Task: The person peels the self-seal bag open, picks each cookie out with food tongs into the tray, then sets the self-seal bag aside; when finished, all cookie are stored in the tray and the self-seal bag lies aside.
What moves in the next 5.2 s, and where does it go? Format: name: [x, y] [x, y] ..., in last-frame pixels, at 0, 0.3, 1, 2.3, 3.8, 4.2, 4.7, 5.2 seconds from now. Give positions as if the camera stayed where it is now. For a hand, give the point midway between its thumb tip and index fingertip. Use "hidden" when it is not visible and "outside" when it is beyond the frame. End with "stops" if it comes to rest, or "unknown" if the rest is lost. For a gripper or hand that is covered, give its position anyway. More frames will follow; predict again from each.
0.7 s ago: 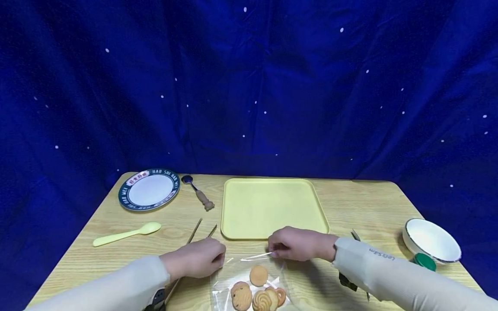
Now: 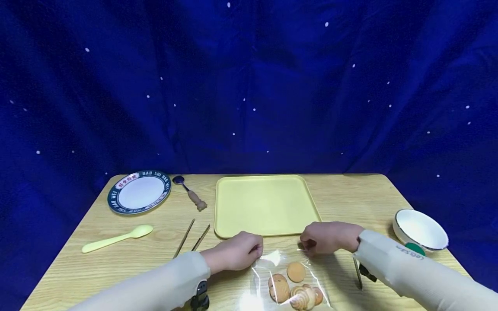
left hand: [258, 250] [263, 248] [259, 245] [255, 248] [255, 250] [255, 252] [248, 251] [249, 264]
right hand: [306, 249] [291, 247] [267, 248] [262, 247] [265, 246] stops

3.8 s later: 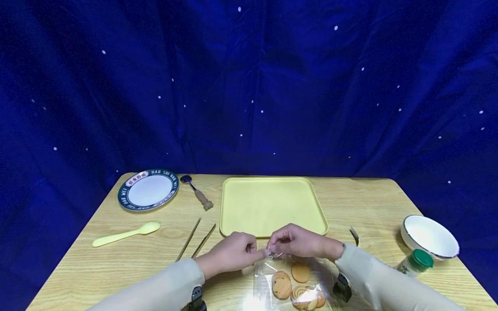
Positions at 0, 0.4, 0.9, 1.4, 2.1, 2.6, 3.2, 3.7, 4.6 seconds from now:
clear self-seal plastic bag: [291, 285] [291, 286] [293, 286] [292, 284] [289, 284] [289, 284] [288, 283] [285, 281] [281, 278]
chocolate chip cookie: [282, 288] [283, 286] [283, 289] [283, 288] [281, 287] [280, 287] [280, 286] [276, 282] [271, 279]
chocolate chip cookie: [280, 276] [280, 276] [282, 277] [281, 276] [279, 275] [279, 275] [279, 274] [275, 272] [272, 269]
swirl butter cookie: [300, 297] [300, 298] [302, 299] [301, 298] [299, 298] [298, 298] [297, 298] [293, 293] [288, 291]
left hand: [260, 250] [260, 252] [253, 251] [253, 265] [246, 269] [252, 279] [246, 281] [251, 284] [244, 287]
right hand: [269, 247] [269, 248] [271, 247] [271, 247] [277, 253] [278, 251] [295, 252] [298, 248] [309, 247]

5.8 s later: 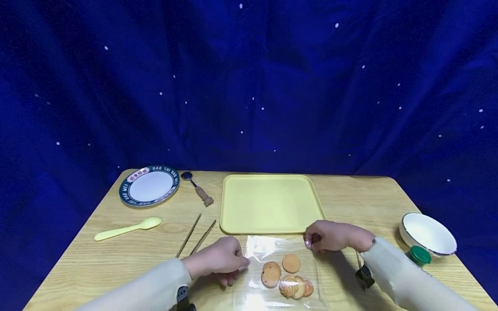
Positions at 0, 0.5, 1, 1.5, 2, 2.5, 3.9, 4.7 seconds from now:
left hand: [245, 263] [254, 259] [255, 257] [252, 256] [252, 256] [252, 255] [198, 245] [185, 249]
right hand: [309, 243] [308, 243] [305, 237] [285, 256] [290, 252] [293, 250] [300, 246] [298, 246]

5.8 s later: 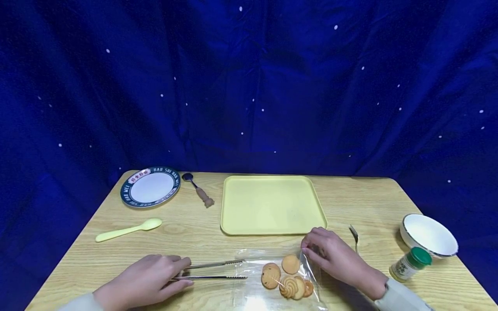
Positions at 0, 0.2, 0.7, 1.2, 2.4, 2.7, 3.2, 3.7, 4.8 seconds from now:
metal food tongs: [195, 272] [207, 272] [226, 277] [222, 276] [216, 201] [222, 198] [221, 198] [214, 199] [201, 269]
chocolate chip cookie: [271, 278] [271, 278] [270, 277] [267, 276] [242, 187] stops
left hand: [190, 274] [202, 274] [220, 278] [216, 278] [216, 199] [221, 199] [220, 198] [213, 201] [195, 270]

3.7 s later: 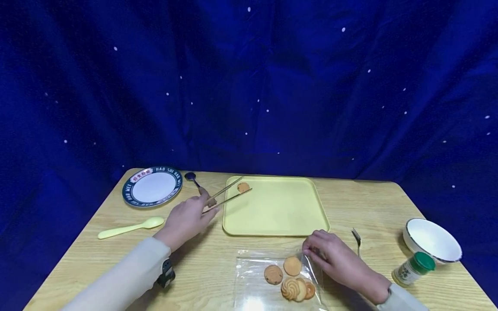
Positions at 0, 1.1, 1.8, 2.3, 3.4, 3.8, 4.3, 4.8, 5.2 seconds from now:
metal food tongs: [217, 200] [204, 271] [229, 275] [223, 276] [229, 204] [253, 194] [250, 196] [238, 198] [209, 234]
chocolate chip cookie: [273, 275] [273, 275] [273, 272] [269, 272] [259, 191] [272, 186] [268, 188] stops
left hand: [216, 202] [198, 272] [223, 276] [218, 278] [228, 207] [248, 201] [247, 203] [237, 199] [206, 234]

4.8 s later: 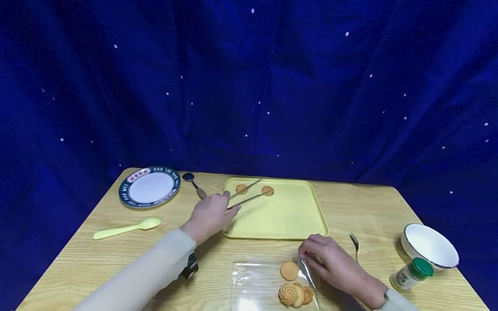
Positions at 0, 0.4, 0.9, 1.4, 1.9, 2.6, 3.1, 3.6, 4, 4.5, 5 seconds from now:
metal food tongs: [237, 200] [207, 236] [190, 274] [220, 281] [239, 288] [241, 288] [220, 280] [184, 264] [195, 235] [247, 207] [271, 197]
swirl butter cookie: [288, 295] [288, 295] [288, 295] [288, 295] [288, 295] [288, 297] [268, 282] [231, 258] [240, 221] [277, 197] [293, 189]
left hand: [235, 200] [204, 237] [184, 274] [213, 279] [231, 286] [234, 287] [213, 282] [178, 268] [196, 239] [247, 207] [269, 202]

